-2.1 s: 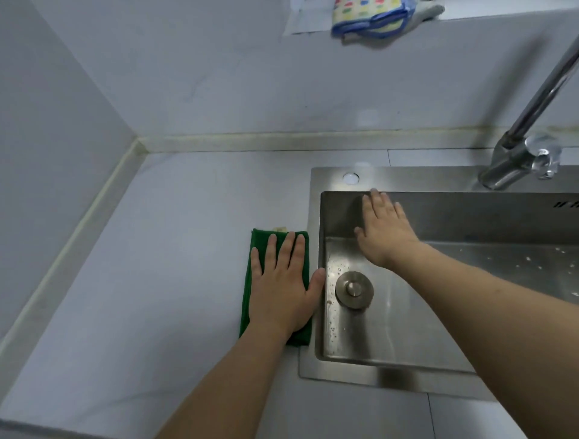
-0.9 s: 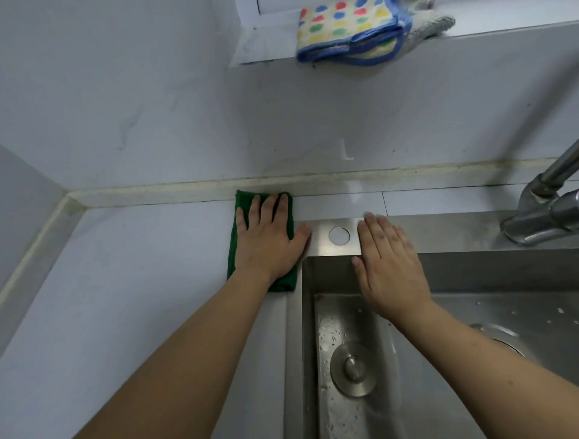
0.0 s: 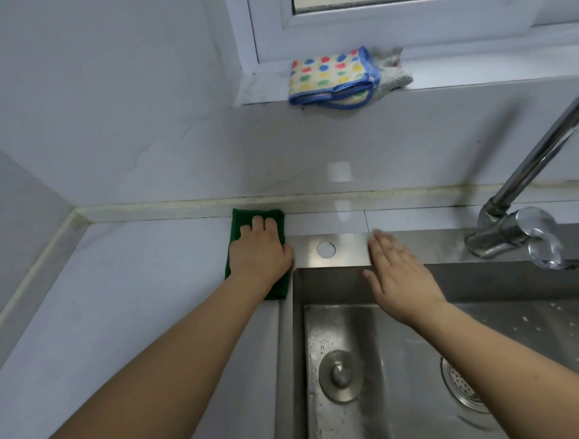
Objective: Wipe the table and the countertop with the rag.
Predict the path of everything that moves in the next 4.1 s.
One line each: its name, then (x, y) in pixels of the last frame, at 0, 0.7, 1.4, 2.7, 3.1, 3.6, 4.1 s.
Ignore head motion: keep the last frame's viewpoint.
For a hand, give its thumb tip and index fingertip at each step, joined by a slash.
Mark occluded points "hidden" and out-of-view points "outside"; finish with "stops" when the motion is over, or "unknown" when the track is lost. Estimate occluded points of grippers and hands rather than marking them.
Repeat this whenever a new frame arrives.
green rag: (258, 252) (278, 247) (322, 239) outside outside outside outside
left hand: (282, 238)/(268, 227) (322, 243)/(317, 222) (344, 241)/(334, 223) outside outside outside outside
right hand: (366, 266)/(371, 230) (430, 282)/(436, 256) (442, 292)/(438, 260) outside outside outside outside

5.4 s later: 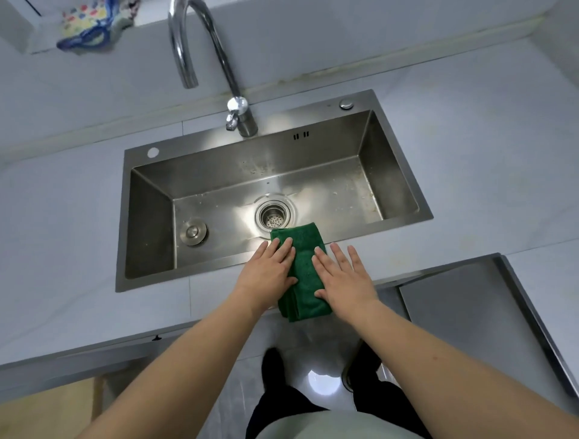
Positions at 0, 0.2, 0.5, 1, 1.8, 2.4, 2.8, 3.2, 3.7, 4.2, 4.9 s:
green rag: (301, 271) (323, 266) (353, 260) (383, 253) (476, 226) (466, 205) (360, 151) (289, 128) (290, 98) (294, 104) (330, 90)
left hand: (299, 274)/(295, 240) (322, 268)/(317, 235) (352, 262)/(344, 230) (382, 255)/(373, 223) (478, 223)/(463, 206) (432, 186)/(431, 185) (323, 154)/(322, 153) (258, 130)/(262, 129) (263, 101)/(257, 100) (280, 115)/(277, 99) (314, 92)/(313, 92)
right hand: (313, 286)/(313, 249) (337, 281)/(336, 244) (368, 274)/(367, 239) (400, 267)/(397, 232) (503, 240)/(496, 203) (509, 208)/(496, 199) (400, 135)/(385, 129) (316, 113)/(307, 114) (312, 83)/(307, 84) (319, 112)/(305, 97) (353, 91)/(340, 83)

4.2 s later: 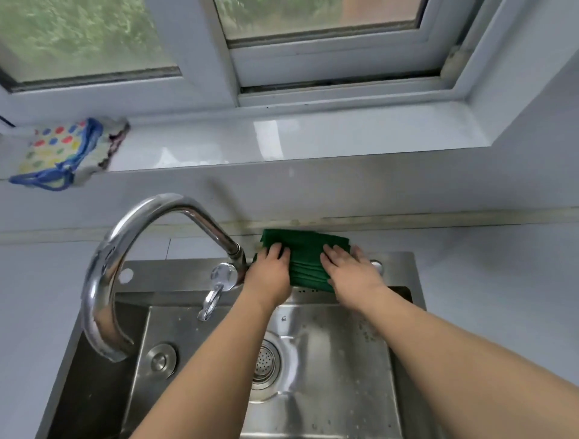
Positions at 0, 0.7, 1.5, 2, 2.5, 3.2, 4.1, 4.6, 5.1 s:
green rag: (305, 259) (355, 249) (475, 248) (472, 246) (513, 244) outside outside outside outside
left hand: (284, 275)/(285, 245) (333, 255)/(333, 243) (448, 251)/(444, 241) (491, 265)/(492, 248) (536, 265)/(543, 243) outside outside outside outside
right hand: (335, 277)/(322, 248) (386, 260)/(371, 237) (517, 265)/(493, 234) outside outside outside outside outside outside

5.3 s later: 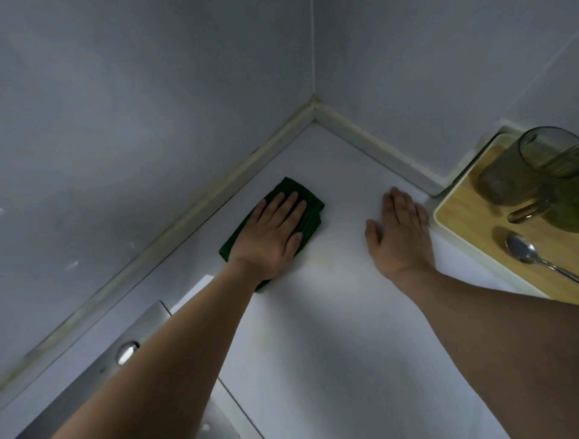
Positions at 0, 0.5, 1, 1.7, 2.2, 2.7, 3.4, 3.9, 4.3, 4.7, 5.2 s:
green rag: (272, 232) (220, 290) (228, 305) (280, 236) (326, 175) (339, 184) (302, 239) (237, 320) (235, 319) (244, 312) (252, 331)
left hand: (300, 231)/(302, 200) (249, 290)/(253, 253) (256, 305)/(261, 267) (309, 235)/(313, 201) (354, 171)/(357, 145) (361, 179)/(361, 153) (326, 238)/(334, 204) (266, 315)/(276, 274) (265, 313)/(276, 272) (272, 305)/(283, 265) (286, 324)/(295, 282)
right hand: (373, 220)/(391, 194) (364, 290)/(386, 263) (364, 288)/(386, 260) (398, 268)/(418, 243) (400, 263)/(416, 235) stops

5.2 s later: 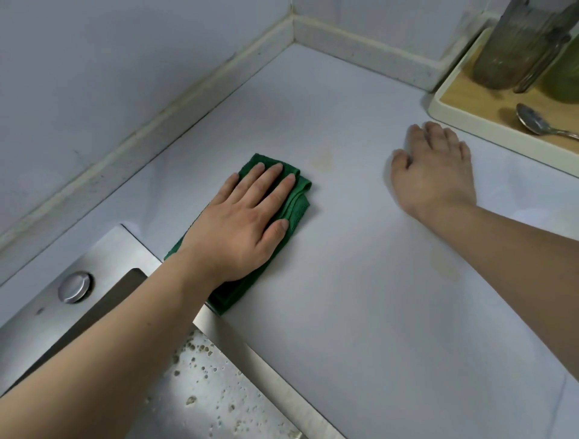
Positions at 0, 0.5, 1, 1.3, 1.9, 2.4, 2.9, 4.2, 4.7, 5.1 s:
green rag: (242, 232) (266, 197) (299, 151) (317, 127) (340, 101) (358, 109) (347, 141) (273, 287) (306, 292) (334, 234)
left hand: (283, 215)/(290, 169) (304, 181)/(309, 140) (332, 136)/(336, 101) (349, 113)/(354, 80) (372, 90)/(375, 62) (390, 96)/(393, 69) (385, 130)/(390, 99) (323, 276)/(324, 219) (358, 279)/(357, 221) (384, 220)/(385, 174)
right hand: (403, 150)/(417, 126) (403, 151)/(418, 126) (403, 152)/(417, 125) (404, 147)/(420, 122) (419, 140)/(418, 136) (430, 142)/(429, 127) (428, 143)/(428, 125) (380, 274)/(392, 231) (528, 232)/(529, 202) (524, 228)/(515, 214)

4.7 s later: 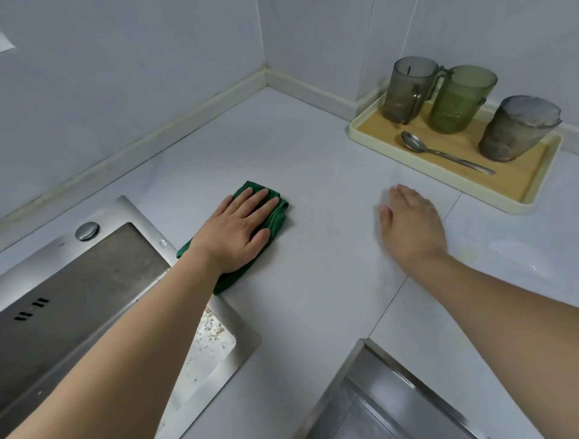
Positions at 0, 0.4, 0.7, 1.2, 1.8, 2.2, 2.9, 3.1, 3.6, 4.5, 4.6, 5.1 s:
green rag: (235, 235) (263, 204) (289, 175) (311, 157) (317, 177) (282, 231) (265, 281) (268, 281) (311, 225) (354, 182) (358, 185) (343, 212)
left hand: (267, 226)/(276, 195) (294, 196)/(302, 169) (319, 168)/(326, 145) (339, 152)/(346, 130) (346, 173)/(353, 150) (314, 226)/(320, 196) (301, 274)/(307, 233) (306, 274)/(313, 233) (346, 219)/(350, 187) (384, 178)/(387, 153) (390, 183)/(394, 158) (373, 211)/(377, 182)
right hand: (385, 207)/(394, 191) (389, 207)/(392, 201) (389, 205)/(394, 196) (391, 204)/(396, 196) (391, 205)/(398, 194) (392, 204)/(398, 192) (398, 203)/(399, 195) (431, 199)/(433, 183) (484, 228)/(480, 226) (486, 224)/(484, 221) stops

